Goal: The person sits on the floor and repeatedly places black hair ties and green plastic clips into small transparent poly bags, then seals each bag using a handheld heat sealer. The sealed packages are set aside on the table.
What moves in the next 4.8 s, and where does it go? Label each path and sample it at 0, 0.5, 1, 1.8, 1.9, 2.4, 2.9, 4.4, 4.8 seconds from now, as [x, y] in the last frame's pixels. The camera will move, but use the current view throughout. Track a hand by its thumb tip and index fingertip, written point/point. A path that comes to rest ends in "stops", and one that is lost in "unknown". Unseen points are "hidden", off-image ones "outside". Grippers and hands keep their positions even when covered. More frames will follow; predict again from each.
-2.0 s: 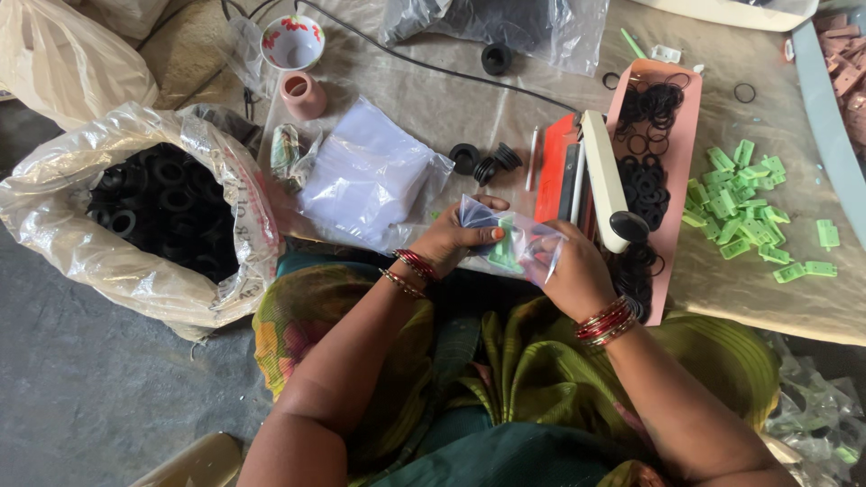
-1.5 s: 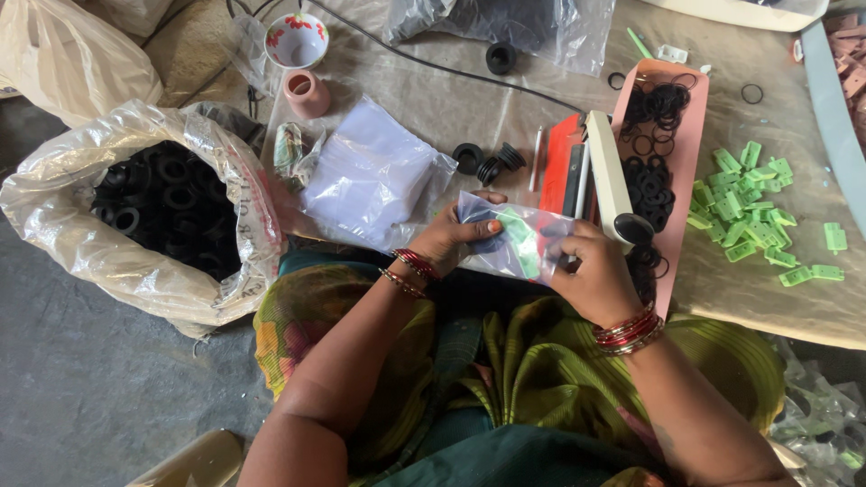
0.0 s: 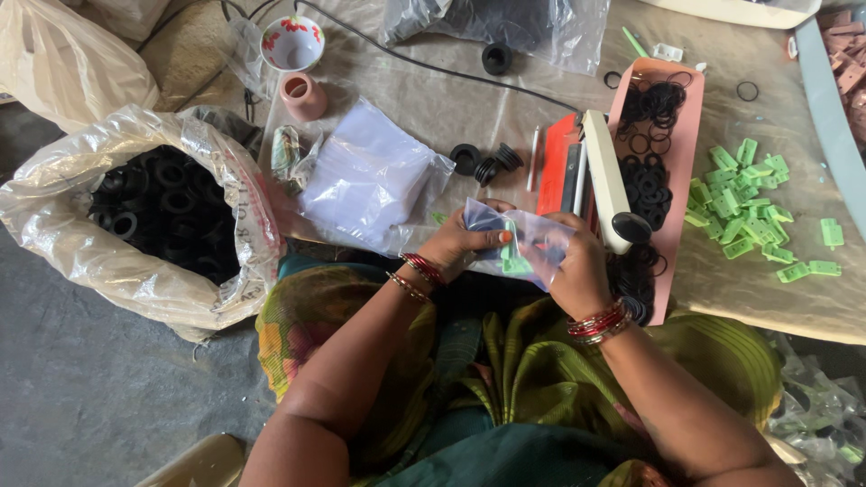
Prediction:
clear poly bag with green clips and black parts: [517, 241] [513, 240] [511, 239] [509, 238] [507, 238] [506, 228] [514, 239] [499, 244] [512, 244]
left hand: [505, 236]/[508, 210] [502, 238]/[504, 207] [500, 239]/[503, 207] [497, 238]/[501, 204] [497, 237]/[501, 204] [493, 226]/[494, 195] [501, 243]/[507, 207] [489, 243]/[492, 215] [500, 236]/[500, 215]
right hand: [523, 250]/[531, 237] [529, 263]/[538, 253] [527, 269]/[537, 253] [517, 272]/[531, 256] [517, 274]/[530, 259] [541, 259]/[549, 247] [532, 248]/[533, 239] [530, 241]/[514, 235] [547, 248]/[537, 237]

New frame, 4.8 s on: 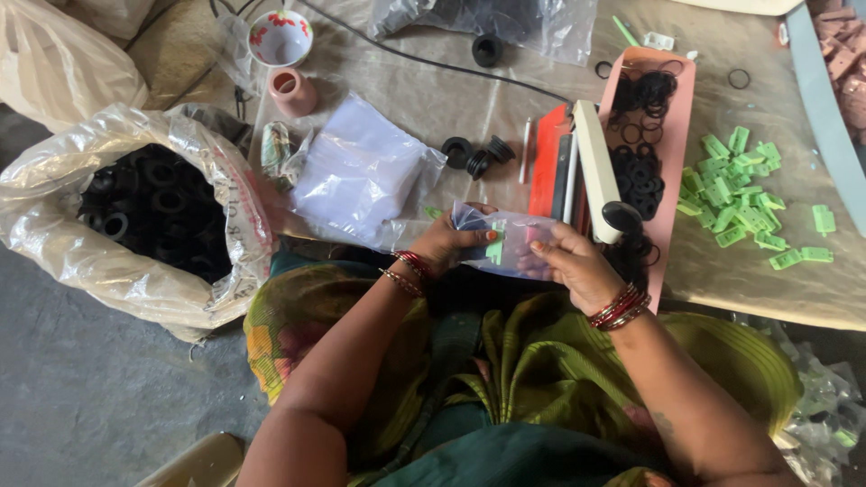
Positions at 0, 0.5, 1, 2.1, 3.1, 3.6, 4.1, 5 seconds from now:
clear poly bag with green clips and black parts: [503, 242] [535, 235] [543, 226] [548, 221] [538, 215] stops
left hand: [491, 234]/[490, 213] [493, 204]/[496, 214] [501, 190]/[502, 201] [531, 219]/[508, 198] [532, 213]/[507, 195] stops
right hand: [538, 245]/[528, 234] [567, 245]/[561, 229] [577, 231]/[573, 221] [600, 210]/[606, 200] [577, 215]/[602, 184] [575, 222]/[597, 191] stops

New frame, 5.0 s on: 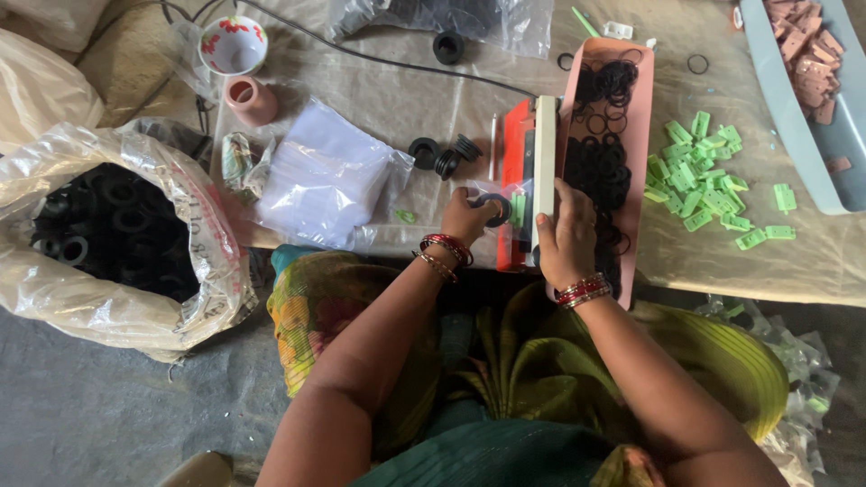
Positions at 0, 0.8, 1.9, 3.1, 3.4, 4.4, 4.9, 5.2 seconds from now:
clear poly bag with green clips and black parts: [509, 208] [510, 207] [473, 202] [453, 205] [464, 209] [458, 208] stops
left hand: [498, 205]/[476, 195] [499, 207]/[479, 191] [458, 213]/[450, 193] [448, 215]/[435, 178] [424, 195]/[417, 166] [406, 191]/[396, 147] [397, 201]/[391, 159] [402, 169]/[418, 148]
right hand: [543, 215]/[560, 180] [575, 175]/[592, 142] [456, 265]/[490, 204] [494, 218]/[496, 208] [494, 220]/[494, 216] [498, 223]/[496, 217] [500, 224]/[497, 218] [507, 211]/[498, 205]

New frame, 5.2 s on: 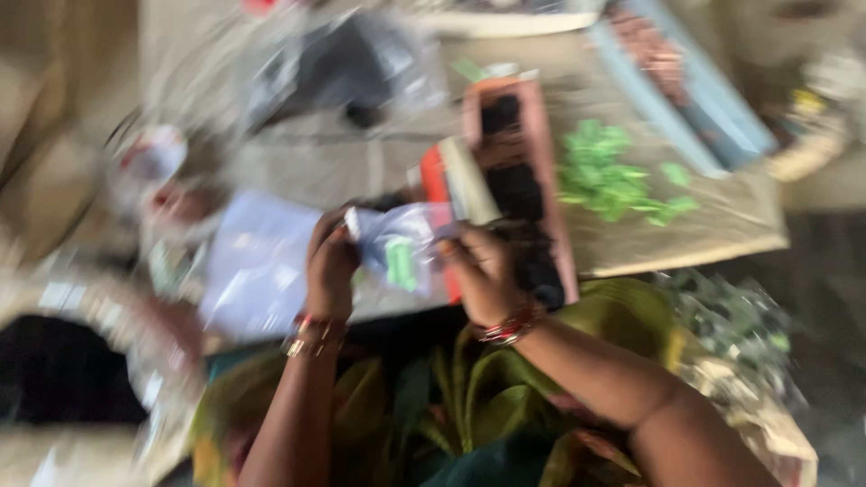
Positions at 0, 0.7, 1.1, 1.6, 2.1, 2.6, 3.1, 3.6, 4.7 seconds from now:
clear poly bag with green clips and black parts: [401, 246] outside hidden hidden hidden hidden hidden hidden hidden
small clear poly bag: hidden hidden hidden hidden hidden [348, 224] [424, 262] [417, 235] [428, 231]
empty clear poly bag: hidden hidden hidden hidden hidden hidden hidden [356, 169] [310, 142]
left hand: [347, 227]/[358, 205] [370, 207]/[372, 200] [369, 213]/[368, 208] [324, 203]/[321, 195] [257, 216]/[260, 210] [275, 209]/[279, 201] [409, 256]/[403, 228] [328, 218]/[317, 200] [384, 224]/[394, 227]
right hand: [446, 242]/[438, 238] outside [616, 202]/[623, 192] [431, 302]/[426, 290] [362, 245]/[356, 229] [359, 238]/[367, 230] [449, 226]/[454, 225] [455, 220]/[457, 220] [464, 210]/[450, 212]

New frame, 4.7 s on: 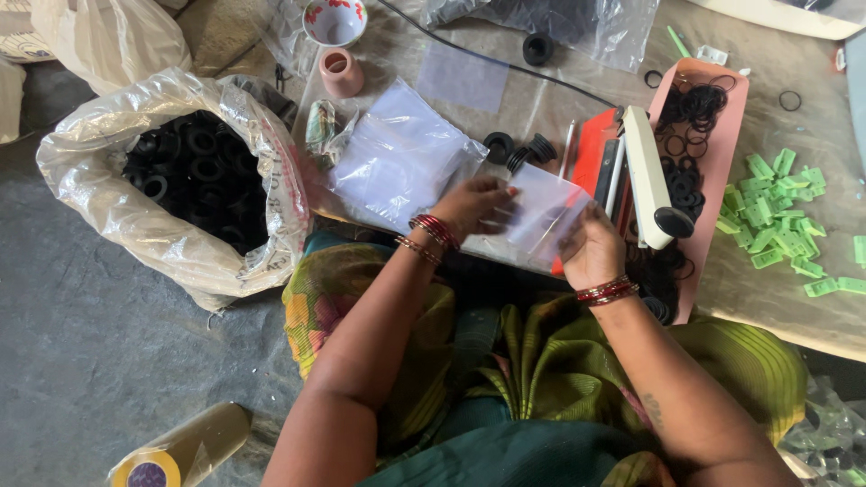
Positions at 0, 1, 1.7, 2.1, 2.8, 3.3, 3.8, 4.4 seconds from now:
small clear poly bag: [545, 212] [533, 208] [537, 204] [524, 188] [501, 176] [500, 169] [520, 213] [527, 187]
black rubber grommet: [518, 160] [518, 160] [518, 160] [518, 160] [519, 180] [519, 193] [534, 221] [559, 221]
left hand: [507, 188]/[512, 194] [548, 230]/[548, 225] [520, 205]/[522, 200] [501, 188]/[503, 183] [478, 170]/[482, 166] [481, 167]/[485, 162] [523, 207]/[526, 207] [539, 213]/[541, 206]
right hand: [591, 206]/[576, 202] [566, 220]/[574, 214] [551, 241]/[546, 227] [554, 179]/[554, 175] [494, 215]/[514, 170] [524, 198]/[528, 196] [553, 239]/[555, 228] [566, 224]/[560, 219]

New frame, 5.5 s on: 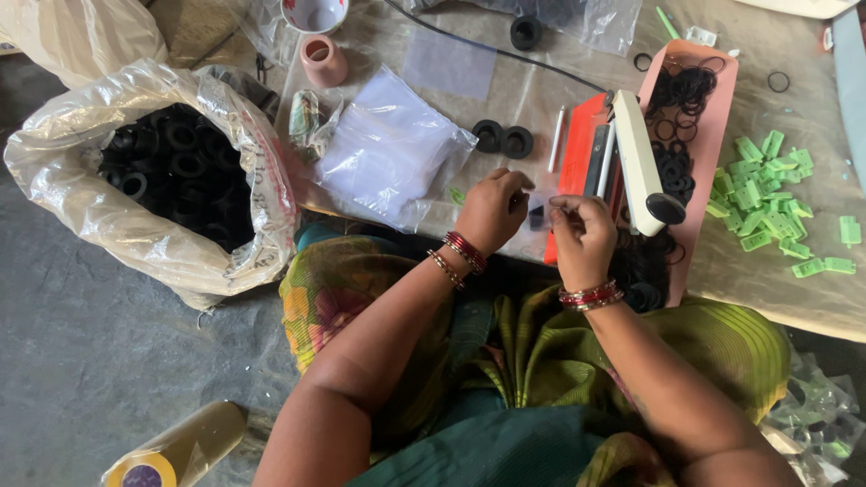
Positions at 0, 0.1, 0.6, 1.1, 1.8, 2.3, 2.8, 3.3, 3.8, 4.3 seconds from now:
small clear poly bag: [537, 214] [539, 213] [527, 198] [541, 194] [546, 187] [554, 185] [554, 191] stops
black rubber grommet: [536, 216] [539, 212] [524, 200] [546, 194] hidden hidden hidden hidden hidden hidden
left hand: [524, 199]/[527, 185] [524, 198]/[527, 187] [519, 193]/[519, 189] [529, 180]/[528, 178] [534, 178]/[534, 174] [538, 177]/[542, 174] [541, 178]/[548, 176] stops
right hand: [552, 210]/[554, 205] [557, 211]/[557, 205] [559, 240]/[564, 236] [617, 276]/[626, 264] [616, 270]/[621, 263] [699, 209]/[696, 203] [665, 184]/[662, 174] [651, 184]/[655, 172] [668, 167]/[667, 158] [675, 140]/[676, 143]

